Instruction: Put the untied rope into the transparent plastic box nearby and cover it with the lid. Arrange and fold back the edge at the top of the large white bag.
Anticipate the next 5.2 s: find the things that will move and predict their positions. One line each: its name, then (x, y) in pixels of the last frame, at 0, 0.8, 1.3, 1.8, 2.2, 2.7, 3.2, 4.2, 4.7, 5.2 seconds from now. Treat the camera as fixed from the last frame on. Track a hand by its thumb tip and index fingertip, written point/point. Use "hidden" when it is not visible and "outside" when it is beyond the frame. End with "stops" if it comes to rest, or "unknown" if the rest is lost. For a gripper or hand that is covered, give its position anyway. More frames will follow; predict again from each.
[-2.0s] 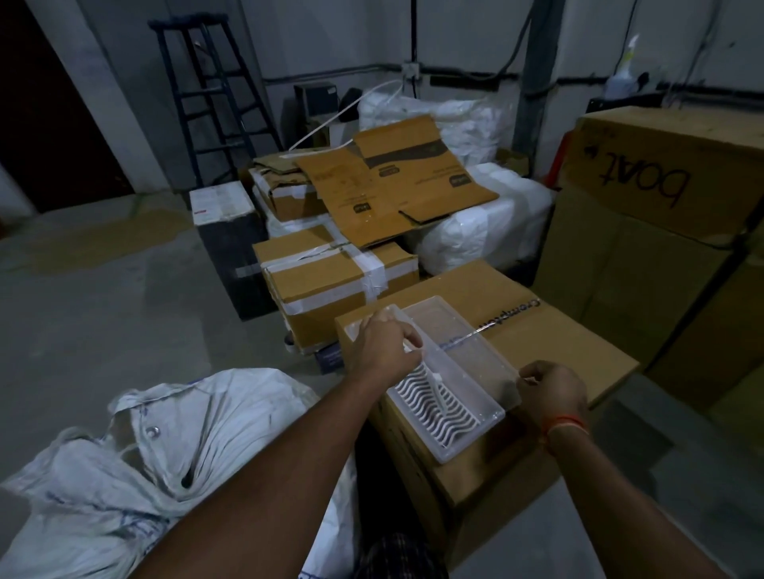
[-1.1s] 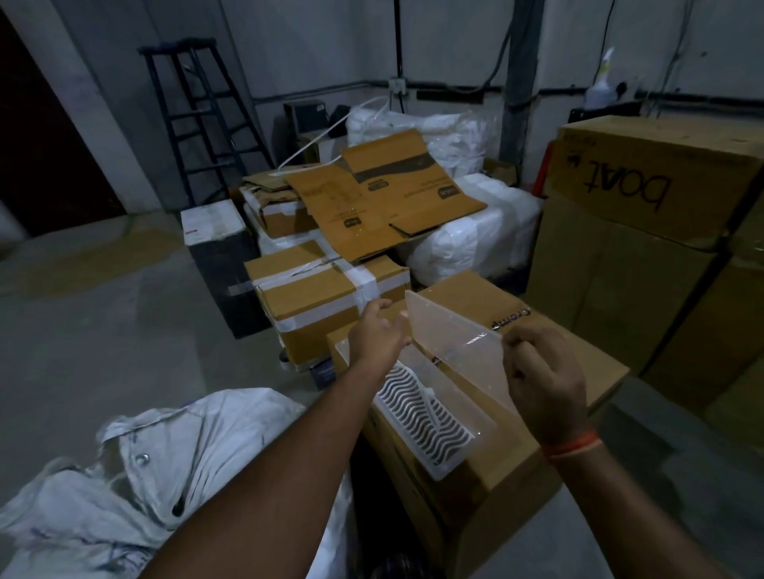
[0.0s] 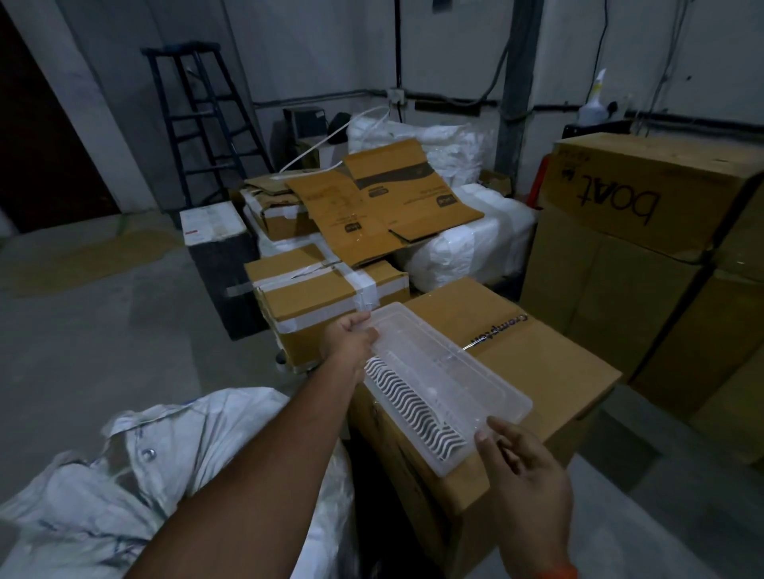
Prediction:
transparent plastic lid: (444, 371) (423, 389) (421, 390) (418, 391) (430, 393) (435, 390) (437, 400) (432, 391) (434, 378) (434, 378)
transparent plastic box with wavy insert: (418, 406) (415, 400) (413, 400) (411, 401) (423, 402) (427, 400) (431, 407) (427, 401) (433, 387) (433, 387)
large white woven bag: (173, 489) (173, 489) (173, 489) (173, 489) (173, 489) (173, 489) (173, 489) (173, 489) (173, 489) outside
left hand: (378, 332)/(370, 319) (373, 349)/(361, 333) (364, 345)/(360, 331) (357, 342)/(357, 333) (363, 345)/(363, 335) (373, 338)/(372, 328) (391, 324)/(407, 324) (402, 381)/(396, 371) (235, 468)/(229, 458) (57, 576)/(48, 567)
right hand: (482, 427)/(488, 416) (451, 442)/(457, 425) (443, 443)/(457, 424) (429, 456)/(434, 458) (458, 454)/(465, 453) (483, 433)/(486, 429) (502, 424)/(502, 414) (459, 371)/(445, 363) (313, 447)/(303, 435) (137, 544)/(119, 542)

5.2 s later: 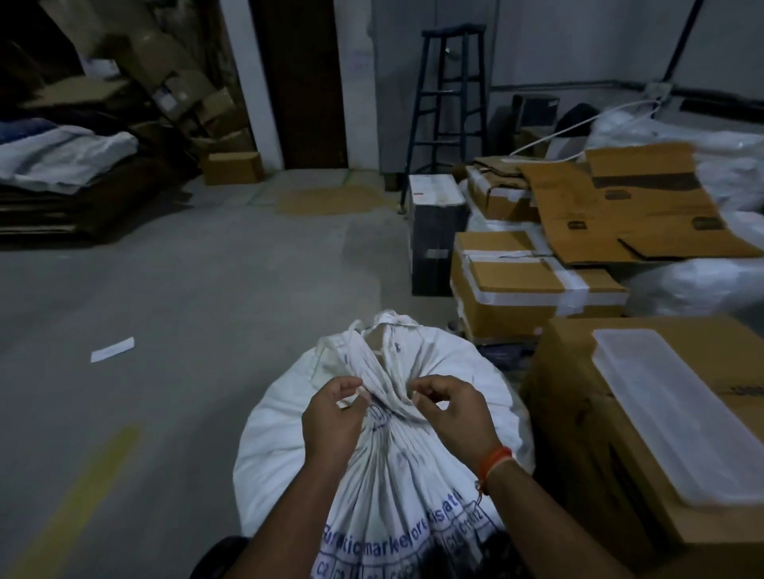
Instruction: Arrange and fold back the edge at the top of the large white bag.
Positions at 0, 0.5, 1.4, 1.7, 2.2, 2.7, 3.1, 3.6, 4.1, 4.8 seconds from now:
large white woven bag: (382, 442) (380, 426) (387, 450) (387, 467) (392, 466) (395, 462) (395, 463) (391, 468) (390, 465) (388, 460)
left hand: (365, 391)/(362, 383) (370, 384)/(357, 367) (389, 453)/(382, 436) (402, 486)/(392, 467) (394, 537)/(405, 523) (316, 497)/(315, 488) (318, 482)/(314, 475) (307, 484)/(309, 470) (307, 482)/(312, 464) (304, 479)/(307, 463)
right hand: (417, 398)/(410, 390) (399, 368)/(392, 356) (428, 438)/(427, 424) (442, 473)/(438, 464) (444, 471)/(438, 462) (441, 471)/(437, 461) (444, 471)/(440, 461) (469, 460)/(459, 459) (452, 330)/(453, 331) (472, 419)/(476, 385)

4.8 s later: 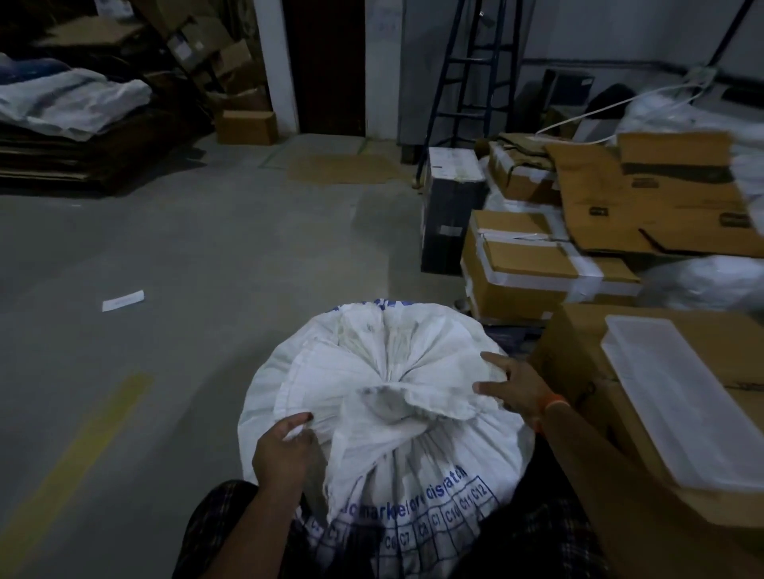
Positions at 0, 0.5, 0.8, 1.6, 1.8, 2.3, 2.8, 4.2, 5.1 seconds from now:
large white woven bag: (388, 424) (390, 432) (391, 432) (393, 432) (391, 435) (393, 439) (397, 432) (389, 409) (394, 430)
left hand: (307, 433)/(311, 418) (303, 438)/(302, 418) (288, 442)/(289, 418) (347, 573)/(351, 444) (344, 496)/(371, 443) (393, 562)/(414, 536) (441, 537)/(446, 498) (275, 372)/(281, 366) (282, 422)/(276, 382)
right hand: (475, 391)/(482, 359) (495, 431)/(490, 401) (516, 421)/(510, 394) (417, 477)/(399, 400) (442, 465)/(406, 453) (500, 516)/(474, 505) (488, 492)/(462, 465) (394, 307)/(385, 303) (391, 544)/(370, 467)

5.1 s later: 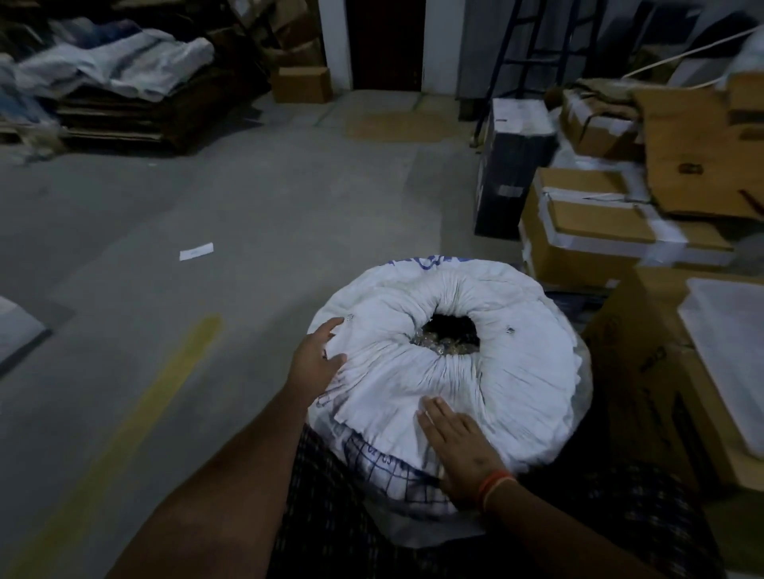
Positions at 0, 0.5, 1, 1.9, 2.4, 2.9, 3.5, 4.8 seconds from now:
large white woven bag: (448, 376) (446, 382) (458, 394) (451, 376) (449, 348) (447, 349) (444, 373) (459, 388)
left hand: (344, 359)/(340, 324) (348, 389)/(337, 361) (367, 465)/(365, 421) (404, 318)/(394, 304) (358, 282)/(361, 266) (347, 301)/(343, 289) (404, 443)/(403, 363) (400, 477)/(435, 446)

